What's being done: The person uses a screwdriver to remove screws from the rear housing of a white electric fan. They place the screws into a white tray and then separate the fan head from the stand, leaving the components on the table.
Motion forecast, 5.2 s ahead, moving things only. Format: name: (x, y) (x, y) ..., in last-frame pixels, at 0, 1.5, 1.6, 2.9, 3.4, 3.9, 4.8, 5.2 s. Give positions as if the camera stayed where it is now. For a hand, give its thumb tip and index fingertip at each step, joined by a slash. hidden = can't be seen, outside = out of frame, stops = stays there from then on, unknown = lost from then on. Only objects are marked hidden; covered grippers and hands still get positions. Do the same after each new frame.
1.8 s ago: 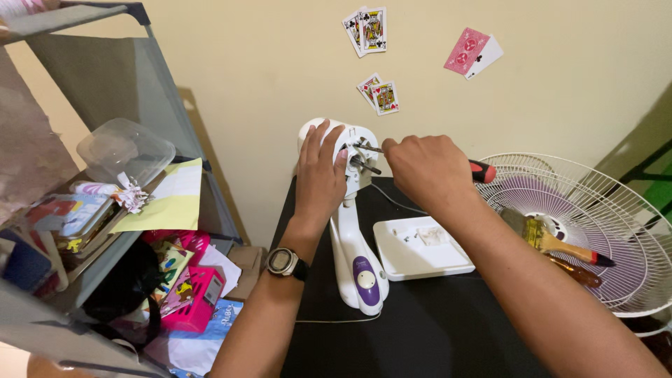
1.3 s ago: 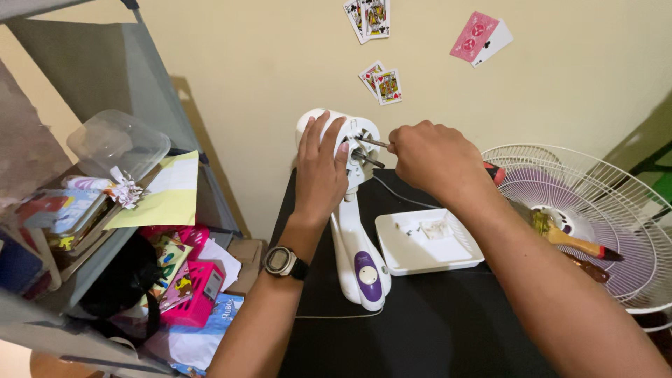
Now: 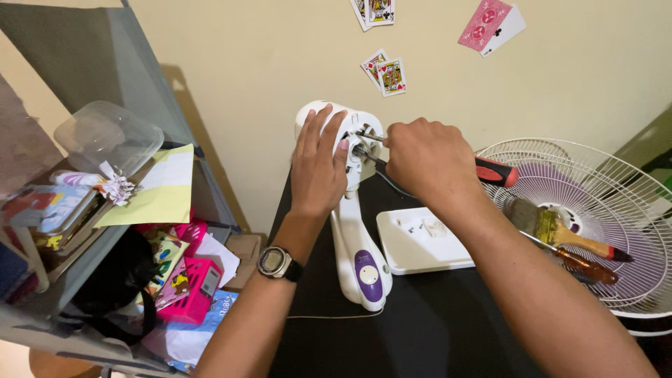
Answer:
screwdriver with black and red handle: (433, 155) (416, 214) (419, 215) (425, 216) stops
small metal screw: hidden hidden hidden hidden (388, 196) (363, 175) (361, 179) (364, 174)
left hand: (343, 143)/(341, 113) (359, 224)/(331, 194) (358, 224)/(331, 195) (353, 228)/(330, 200) (329, 194)/(312, 174) (328, 168)/(304, 141) (336, 171)/(321, 148) (348, 173)/(352, 156)
right hand: (398, 150)/(403, 152) (407, 216)/(411, 217) (411, 218)/(414, 216) (416, 226)/(413, 218) (394, 200)/(394, 195) (367, 178)/(365, 171) (365, 182)/(364, 176) (369, 178)/(367, 172)

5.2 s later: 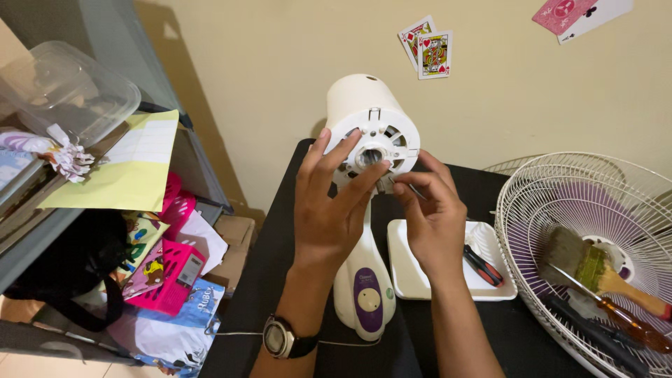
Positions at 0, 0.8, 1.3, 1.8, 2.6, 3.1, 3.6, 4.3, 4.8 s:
white fan motor head: (371, 130) (369, 129) (368, 131) (367, 131) (369, 130) (374, 131) (368, 127) (368, 125) (364, 117)
small metal screw: (392, 181) (395, 156) (390, 156) (389, 155) hidden hidden hidden hidden hidden
left hand: (373, 182)/(384, 162) (370, 184)/(382, 160) (368, 187)/(382, 165) (372, 186)/(383, 164) (368, 187)/(383, 165) (370, 189)/(386, 166) (355, 174)/(318, 126) (352, 174)/(318, 129) (389, 241)/(397, 222)
right hand: (397, 187)/(395, 179) (402, 163)/(405, 159) (396, 153)/(403, 152) (396, 152)/(413, 138) (397, 155)/(407, 116) (401, 158)/(412, 118) (393, 170)/(415, 117) (392, 170)/(416, 119) (452, 236)/(446, 220)

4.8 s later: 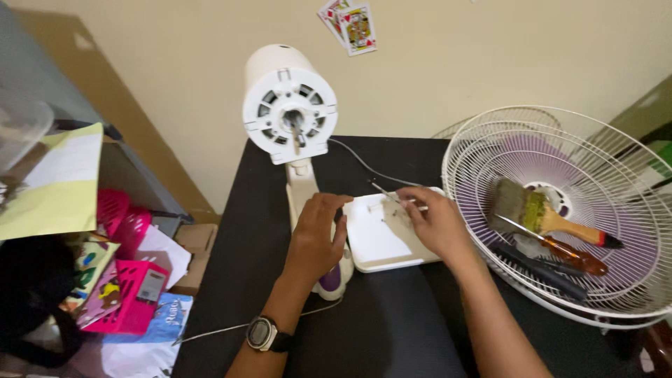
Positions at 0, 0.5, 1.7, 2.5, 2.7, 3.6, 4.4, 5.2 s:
screwdriver with black and red handle: (410, 207) (414, 211) (388, 213) (413, 194) (415, 190) (408, 174) (408, 156) (403, 133)
white fan motor head: (289, 100) (289, 100) (289, 100) (288, 96) (286, 99) (289, 98) (276, 105) (271, 108)
left hand: (343, 219)/(347, 199) (354, 224)/(357, 202) (305, 193)/(302, 176) (320, 145)/(319, 132) (305, 136)/(315, 131) (307, 141)/(323, 128) (315, 143)/(328, 122) (289, 114)/(284, 72)
right hand: (406, 204)/(400, 191) (415, 223)/(410, 204) (396, 235)/(389, 191) (412, 207)/(409, 176) (414, 207)/(408, 176) (413, 196)/(407, 170) (412, 170)/(415, 146) (418, 156)/(422, 130)

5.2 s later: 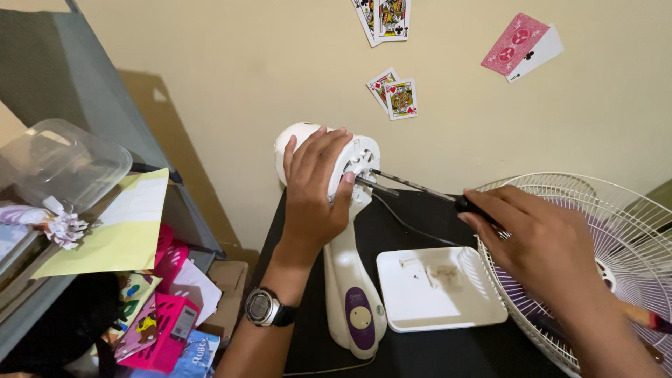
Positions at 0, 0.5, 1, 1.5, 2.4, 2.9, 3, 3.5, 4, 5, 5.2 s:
screwdriver with black and red handle: (458, 202) (461, 198) (456, 197) (458, 199) (455, 200) (458, 195) (458, 195) (457, 190) (455, 188) stops
white fan motor head: (328, 164) (325, 164) (325, 165) (325, 165) (321, 166) (321, 166) (321, 167) (315, 170) stops
left hand: (347, 173)/(347, 138) (344, 172)/(344, 138) (346, 173)/(344, 137) (347, 174)/(344, 136) (361, 195)/(372, 182) (359, 198)/(373, 184) (359, 196)/(373, 184) (360, 197)/(371, 185) (359, 198)/(371, 183) (355, 196)/(368, 183) (361, 196)/(372, 185)
right hand: (464, 219)/(469, 196) (468, 215)/(476, 192) (462, 210)/(474, 191) (468, 215)/(474, 193) (471, 222)/(479, 198) (480, 216)/(484, 192) (479, 216)/(481, 193) (477, 208)/(483, 182) (477, 204)/(486, 182) (482, 204)/(493, 177) (482, 205)/(490, 184)

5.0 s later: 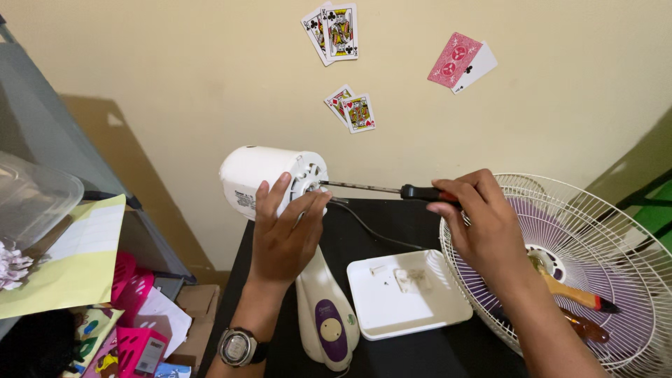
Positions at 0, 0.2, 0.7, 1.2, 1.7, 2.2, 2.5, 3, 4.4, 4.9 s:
left hand: (316, 207)/(327, 195) (322, 207)/(331, 196) (319, 208)/(332, 195) (319, 207)/(330, 197) (320, 207)/(330, 195) (319, 211)/(327, 191) (316, 215)/(328, 197) (330, 206)/(329, 195) (335, 200)/(335, 198) (330, 200)/(334, 199)
right hand: (431, 207)/(438, 182) (433, 208)/(438, 188) (430, 218)/(436, 192) (426, 220)/(432, 188) (429, 212)/(445, 194) (437, 206)/(441, 189) (440, 208)/(441, 189) (439, 218)/(427, 189) (425, 218)/(424, 198) (422, 213)/(418, 198)

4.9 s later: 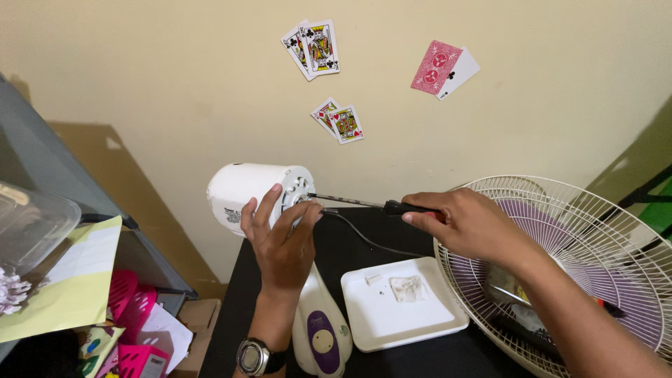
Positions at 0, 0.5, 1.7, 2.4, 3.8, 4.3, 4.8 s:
screwdriver with black and red handle: (386, 207) (391, 206) (390, 214) (386, 212) (388, 273) (391, 277) (358, 284)
left hand: (315, 211)/(319, 210) (323, 215)/(321, 209) (331, 218)/(322, 209) (328, 219)/(319, 210) (307, 277)/(304, 260) (336, 297)/(335, 281) (338, 298)/(337, 281)
right hand: (406, 220)/(403, 205) (409, 222)/(412, 206) (405, 232)/(413, 212) (403, 231)/(411, 211) (399, 284)/(407, 282) (400, 288)/(407, 281) (366, 294)/(374, 289)

